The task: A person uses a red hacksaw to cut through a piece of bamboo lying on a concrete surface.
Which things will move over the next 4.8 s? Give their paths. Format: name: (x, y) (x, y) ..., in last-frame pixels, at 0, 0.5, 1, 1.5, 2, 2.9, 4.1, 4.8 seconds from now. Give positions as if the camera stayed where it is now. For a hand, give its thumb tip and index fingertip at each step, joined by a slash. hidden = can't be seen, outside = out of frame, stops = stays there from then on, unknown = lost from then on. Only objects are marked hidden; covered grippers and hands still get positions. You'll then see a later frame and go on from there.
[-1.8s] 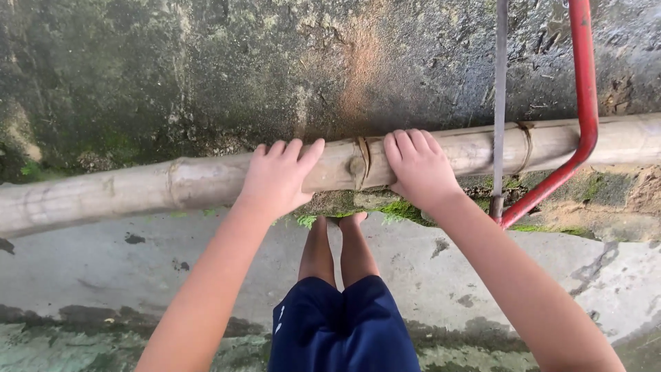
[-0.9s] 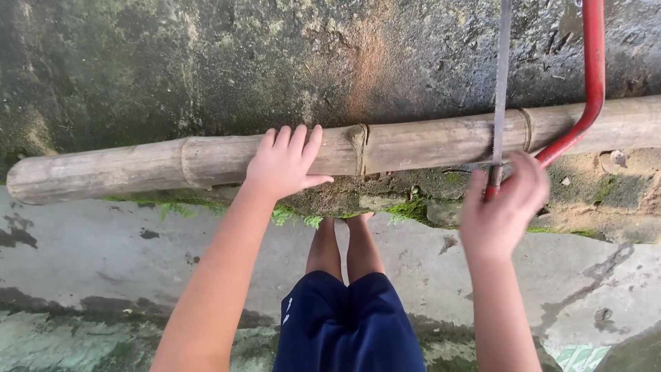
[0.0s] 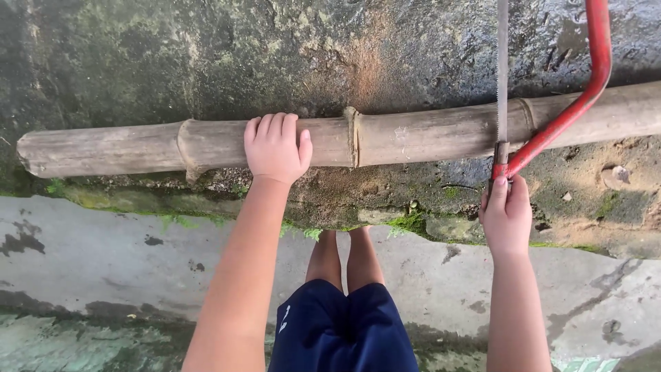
red hacksaw: (599, 67) (599, 64) (570, 77) (401, 121) (362, 126) (367, 116) (388, 119) (409, 131)
long bamboo pole: (355, 141) (356, 138) (356, 134) (352, 141) (347, 135) (347, 129) (347, 125) (341, 129)
left hand: (307, 133)/(295, 121) (304, 130)/(296, 115) (306, 131)/(297, 114) (300, 133)/(295, 121) (296, 121)/(289, 115) (294, 127)/(293, 117) (291, 124)/(289, 115) (288, 127)/(287, 117)
right hand: (505, 177)/(497, 179) (481, 171)/(485, 178) (415, 202)/(425, 214) (360, 220)/(368, 245) (353, 235)/(357, 250) (353, 216)/(354, 227) (357, 209)/(357, 218) (351, 245)/(351, 249)

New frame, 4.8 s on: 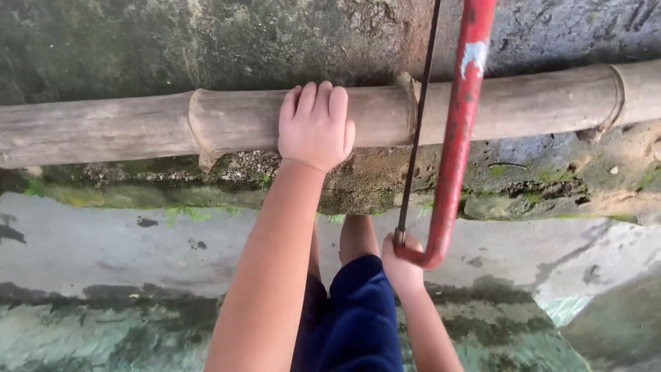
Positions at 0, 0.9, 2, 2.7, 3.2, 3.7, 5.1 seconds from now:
red hacksaw: (463, 103) (475, 94) (472, 76) (547, 79) (434, 78) outside outside
long bamboo pole: (407, 114) (406, 121) (408, 114) (418, 110) (410, 108) (413, 113) (426, 101)
left hand: (338, 115)/(336, 101) (337, 118)/(333, 103) (339, 110)/(338, 96) (349, 111)/(344, 96) (340, 89)/(336, 88) (349, 109)/(342, 95) (285, 128)/(268, 82)
right hand: (393, 234)/(393, 239) (400, 205)/(398, 208) (404, 182)/(405, 191) (484, 213)/(505, 231) (605, 137)/(626, 143) (466, 146)/(461, 125) (344, 99)/(347, 84)

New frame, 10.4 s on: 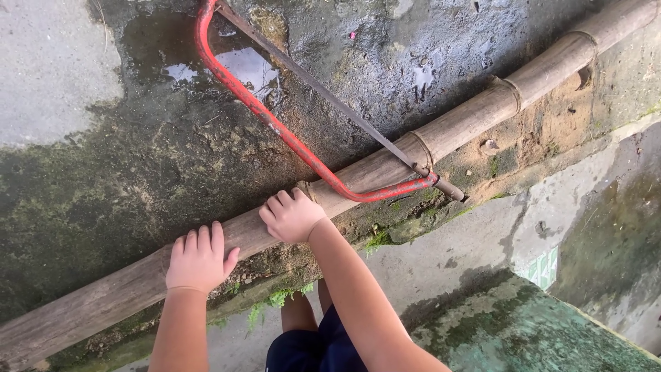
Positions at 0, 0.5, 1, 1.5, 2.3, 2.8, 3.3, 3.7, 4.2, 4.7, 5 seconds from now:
red hacksaw: (275, 126) (275, 126) (275, 126) (275, 126) (275, 126) (316, 143) (317, 146) (310, 147) (318, 157) (410, 133) (441, 118)
left hand: (236, 252)/(216, 225) (235, 252)/(215, 224) (235, 251)/(216, 224) (235, 250)/(219, 224) (230, 249)/(213, 227) (230, 249)/(213, 227) (229, 250)/(213, 227) (230, 250)/(214, 227) (230, 252)/(218, 226) (226, 247)/(216, 221) (221, 243)/(212, 221)
right hand: (270, 221)/(267, 208) (270, 222)/(267, 208) (270, 222)/(268, 208) (273, 222)/(271, 210) (357, 236)/(367, 218) (430, 187)/(453, 179) (424, 187)/(437, 181) (417, 195)/(428, 191) (396, 221)/(402, 225) (383, 214)/(386, 220) (382, 211)/(382, 225)

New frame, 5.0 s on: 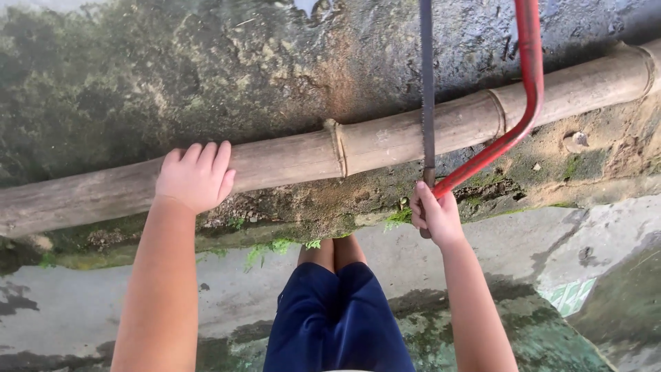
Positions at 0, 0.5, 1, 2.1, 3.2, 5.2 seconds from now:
red hacksaw: (532, 83) (508, 88) (452, 121) (308, 113) (356, 118) (419, 129)
left hand: (229, 172)/(224, 145) (228, 172)/(223, 146) (227, 172)/(222, 149) (225, 176)/(218, 149) (224, 178)/(218, 153) (217, 175)/(211, 150)
right hand: (419, 182)/(415, 199) (400, 192)/(400, 204) (361, 229)/(367, 238) (350, 231)/(358, 241) (350, 216)/(352, 227) (366, 241)/(366, 250)

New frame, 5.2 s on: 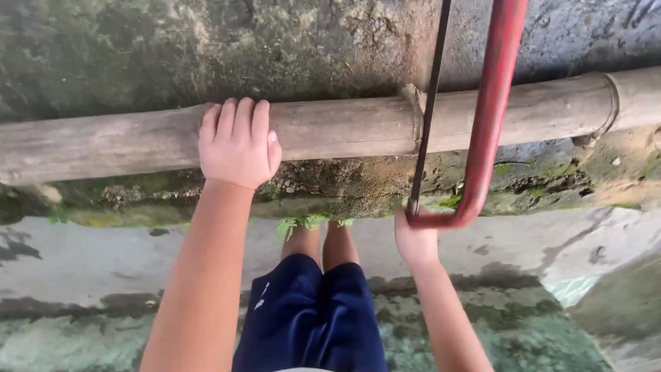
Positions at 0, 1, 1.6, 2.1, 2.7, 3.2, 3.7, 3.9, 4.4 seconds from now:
red hacksaw: (493, 98) (511, 95) (515, 119) (509, 127) (418, 143) (481, 169) (510, 183) (503, 185) (468, 169)
right hand: (415, 224)/(414, 233) (415, 222)/(422, 239) (398, 231)/(400, 247) (416, 265)/(425, 281) (402, 270)/(405, 276) (415, 308)/(429, 325) (416, 324)/(425, 336) (416, 323)/(427, 337) (398, 290)/(404, 305)

